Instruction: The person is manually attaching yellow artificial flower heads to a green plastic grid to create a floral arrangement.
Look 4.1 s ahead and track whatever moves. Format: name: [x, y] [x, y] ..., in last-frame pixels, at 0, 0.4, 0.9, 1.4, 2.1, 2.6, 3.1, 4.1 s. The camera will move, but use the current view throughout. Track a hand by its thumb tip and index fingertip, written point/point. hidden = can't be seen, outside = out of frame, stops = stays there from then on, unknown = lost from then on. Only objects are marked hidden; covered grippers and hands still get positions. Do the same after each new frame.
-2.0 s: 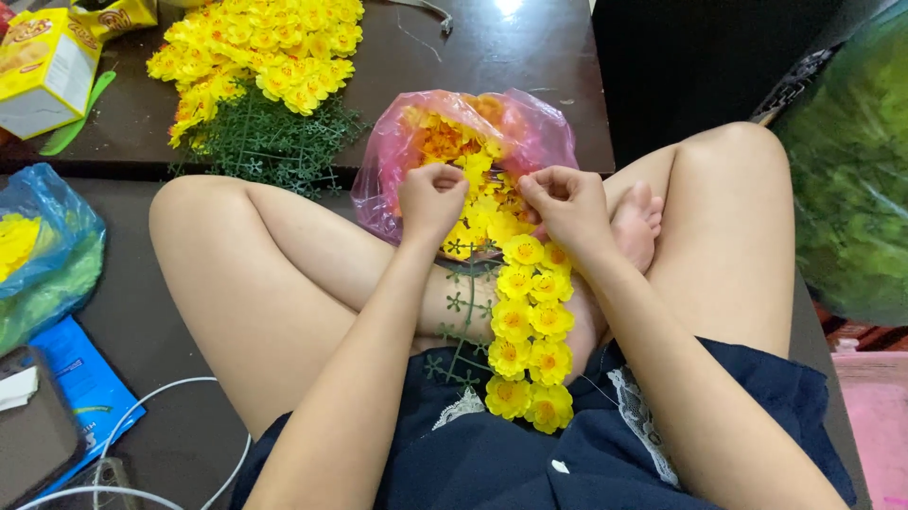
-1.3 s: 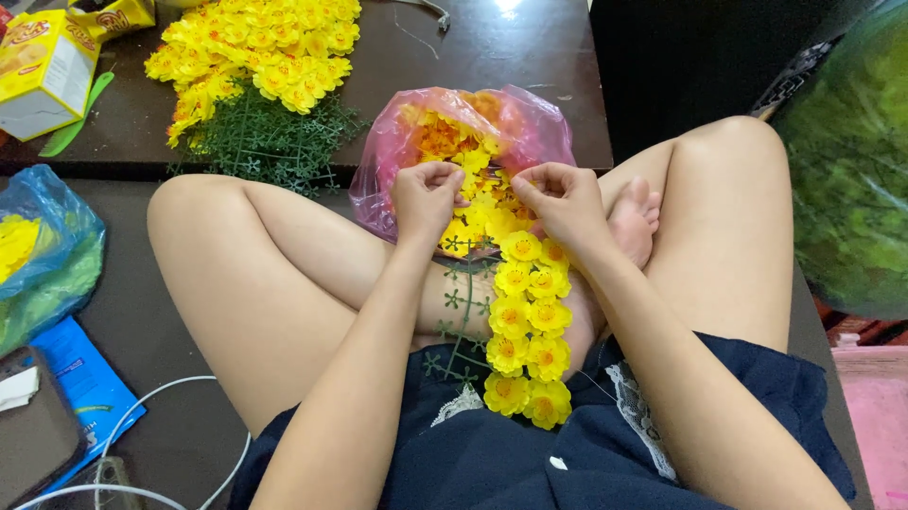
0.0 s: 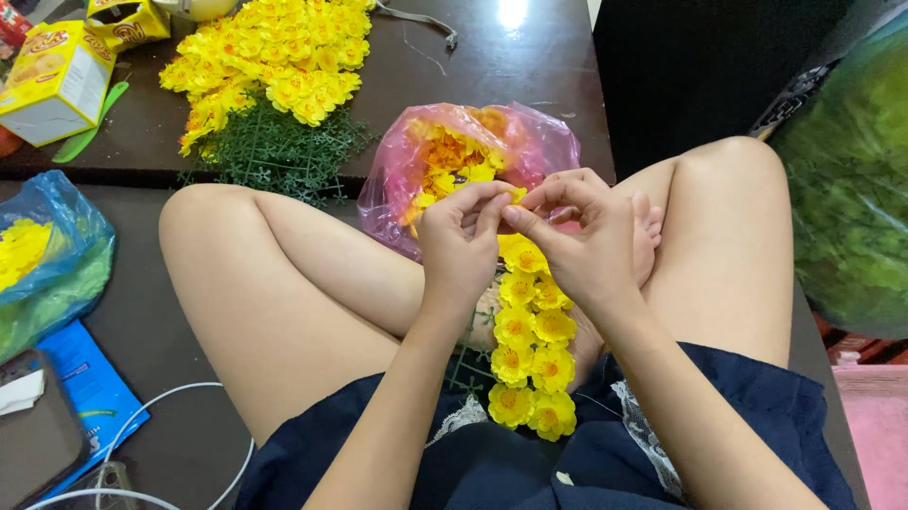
layered yellow flower head: [519, 197] [521, 210] [564, 200] [567, 202] [552, 195] [545, 199] [546, 191] [552, 192]
yellow fabric petal layer: hidden hidden hidden [452, 196] [510, 196] [503, 199] [511, 192] [519, 195]
left hand: [503, 197]/[510, 185] [506, 208]/[524, 198] [430, 208]/[439, 209] [464, 209]/[449, 211] [500, 189]/[500, 232] [492, 195]/[489, 184] [502, 197]/[498, 183] [529, 206]/[526, 212]
right hand: [507, 210]/[520, 202] [504, 214]/[526, 185] [547, 202]/[553, 185] [554, 202]/[554, 191] [528, 214]/[549, 179] [533, 212]/[555, 185] [522, 201]/[550, 172] [526, 214]/[559, 176]

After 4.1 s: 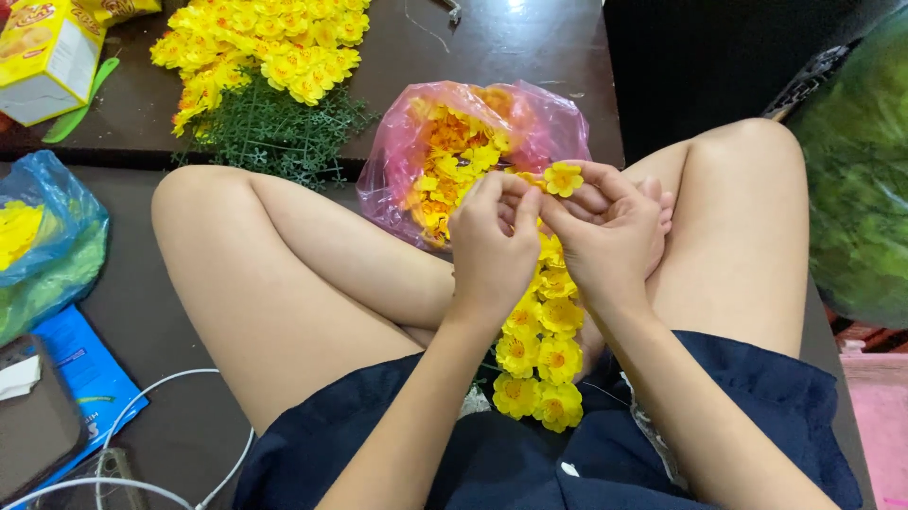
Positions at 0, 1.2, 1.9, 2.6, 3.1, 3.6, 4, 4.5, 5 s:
layered yellow flower head: [562, 178] [564, 182] [516, 169] [497, 201] [505, 196] [513, 189] [527, 194] [574, 185] [568, 186]
yellow fabric petal layer: [528, 181] [526, 195] [485, 181] [485, 197] [501, 196] [510, 189] [525, 194] hidden hidden
left hand: [538, 193]/[534, 199] [526, 214]/[520, 223] [481, 186]/[475, 178] [480, 196]/[470, 186] [495, 192]/[497, 178] [501, 192]/[508, 176] [505, 197]/[522, 182] [463, 205]/[469, 202] [485, 240]/[474, 219]
right hand: [534, 202]/[570, 161] [550, 202]/[576, 169] [509, 186]/[517, 165] [490, 222]/[498, 180] [500, 216]/[514, 193] [511, 200]/[520, 189] [511, 190]/[547, 176] [563, 183]/[570, 165] [561, 192]/[573, 169]

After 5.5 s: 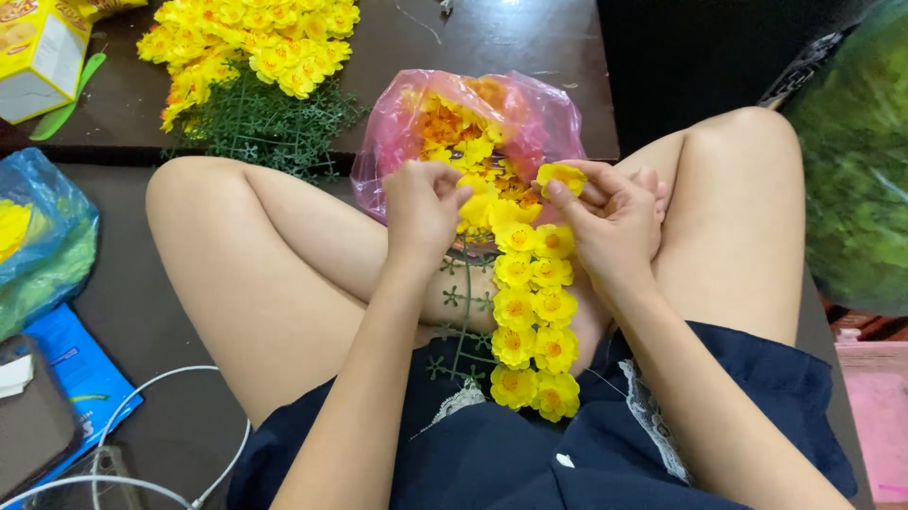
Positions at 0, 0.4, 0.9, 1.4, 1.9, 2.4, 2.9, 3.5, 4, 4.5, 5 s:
layered yellow flower head: [560, 178] [539, 188] [525, 201] [550, 161] [524, 180] [499, 213] [505, 207] [508, 201] [517, 203] [518, 200] [490, 219]
yellow fabric petal layer: [472, 203] [500, 196] [505, 208] [486, 204] [470, 205] [487, 190] [496, 195] [505, 199] hidden hidden hidden
left hand: [467, 192]/[459, 179] [495, 205]/[478, 187] [499, 206]/[473, 199] [477, 196]/[467, 199] [449, 190]/[446, 185] [482, 190]/[473, 182] [493, 188]/[488, 179] [499, 196]/[500, 192] [487, 203]/[493, 178] [454, 224]/[442, 222] [476, 210]/[483, 189]
right hand: [553, 183]/[567, 159] [516, 213]/[541, 163] [496, 229]/[516, 180] [530, 169]/[549, 149] [510, 183]/[513, 164] [484, 225]/[495, 198] [492, 218]/[505, 195] [497, 215]/[512, 196] [496, 218]/[511, 195] [507, 211]/[518, 189] [490, 232]/[498, 214]

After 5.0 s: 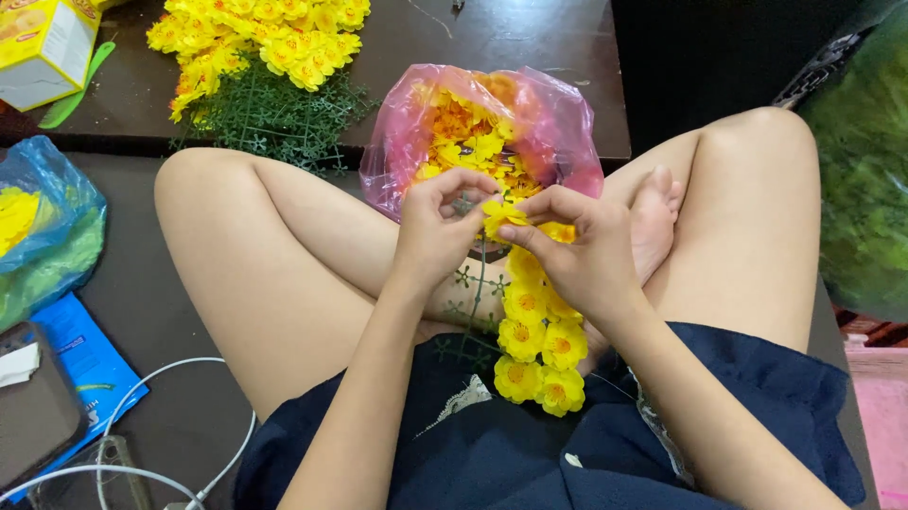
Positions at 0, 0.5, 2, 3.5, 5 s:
layered yellow flower head: [504, 217] [510, 213] [527, 220] [514, 221] [514, 221]
left hand: [488, 207]/[496, 186] [499, 200]/[509, 186] [500, 217]/[517, 200] [473, 180]/[480, 174] [509, 162]/[518, 156]
right hand: [502, 230]/[511, 212] [514, 218]/[522, 209] [515, 227]/[542, 211] [544, 176]/[535, 163] [526, 180]/[525, 204]

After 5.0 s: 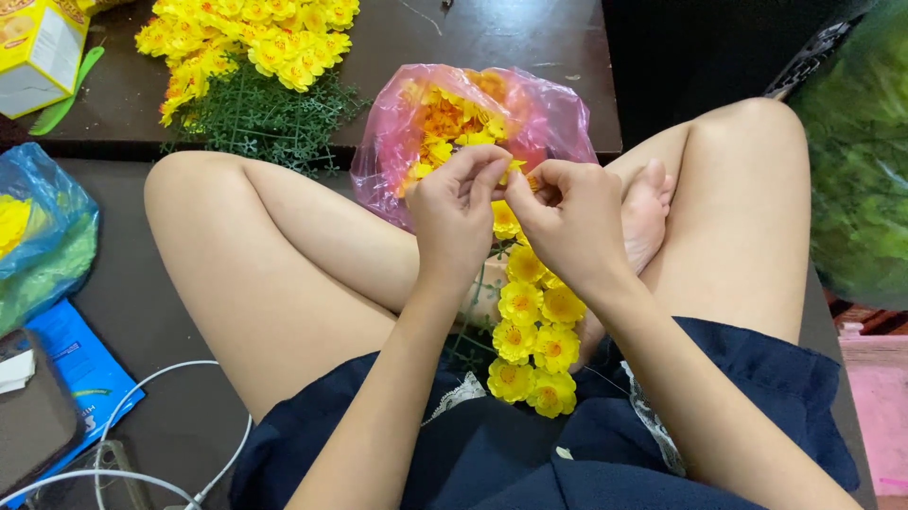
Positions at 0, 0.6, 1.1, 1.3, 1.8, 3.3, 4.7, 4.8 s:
small yellow flower head with orange center: [514, 169] [514, 170] [504, 176] [507, 176] [544, 143] [508, 178] [516, 177] [510, 182]
left hand: [501, 159]/[509, 153] [498, 166]/[509, 160] [485, 167]/[500, 172] [485, 168]/[500, 173] [448, 175]/[451, 171] [497, 172]/[502, 165] [511, 192]/[499, 165] [506, 196]/[500, 165]
right hand: [518, 177]/[517, 201] [514, 182]/[510, 209] [506, 187]/[510, 216] [507, 187]/[512, 220] [508, 160]/[539, 161] [502, 195]/[518, 174] [514, 187]/[525, 167] [518, 184]/[523, 164]

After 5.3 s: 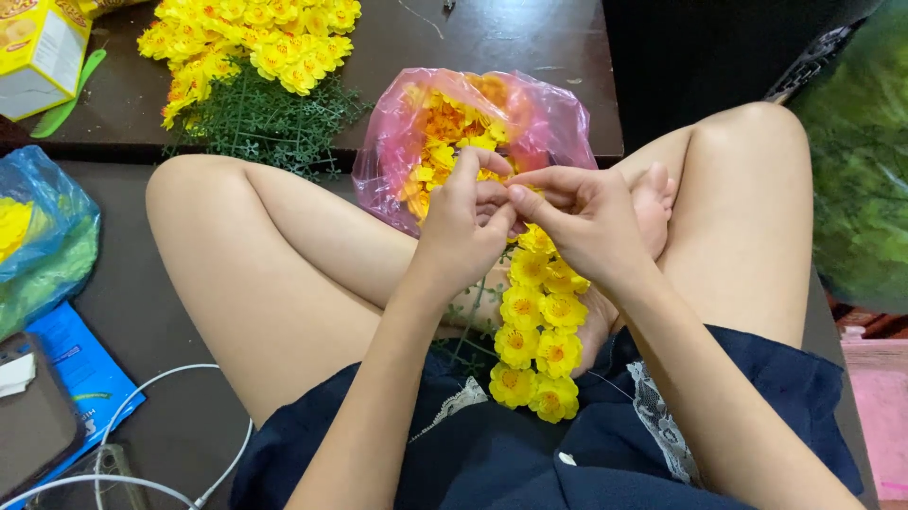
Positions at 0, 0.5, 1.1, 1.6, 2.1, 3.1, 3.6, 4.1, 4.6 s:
small yellow flower head with orange center: [511, 187] [564, 183] [538, 208] [539, 197] [549, 171] [520, 191] [535, 194] [524, 198] [520, 200]
flat yellow fabric petal layer: hidden hidden hidden [475, 166] [501, 178] [440, 196] [372, 267] [305, 207] [283, 194]
left hand: [511, 206]/[508, 171] [461, 201]/[455, 183] [478, 213]/[515, 204] [461, 167]/[459, 158] [485, 179]/[485, 164] [423, 186]/[427, 185] [371, 258]/[375, 264] [302, 193]/[308, 204] [277, 182]/[287, 190]
right hand: [513, 195]/[510, 178] [575, 171]/[566, 172] [548, 191]/[542, 197] [545, 188]/[544, 186] [524, 201]/[545, 154] [488, 214]/[506, 176] [505, 215]/[522, 179] [495, 218]/[512, 187] [499, 221]/[510, 189]

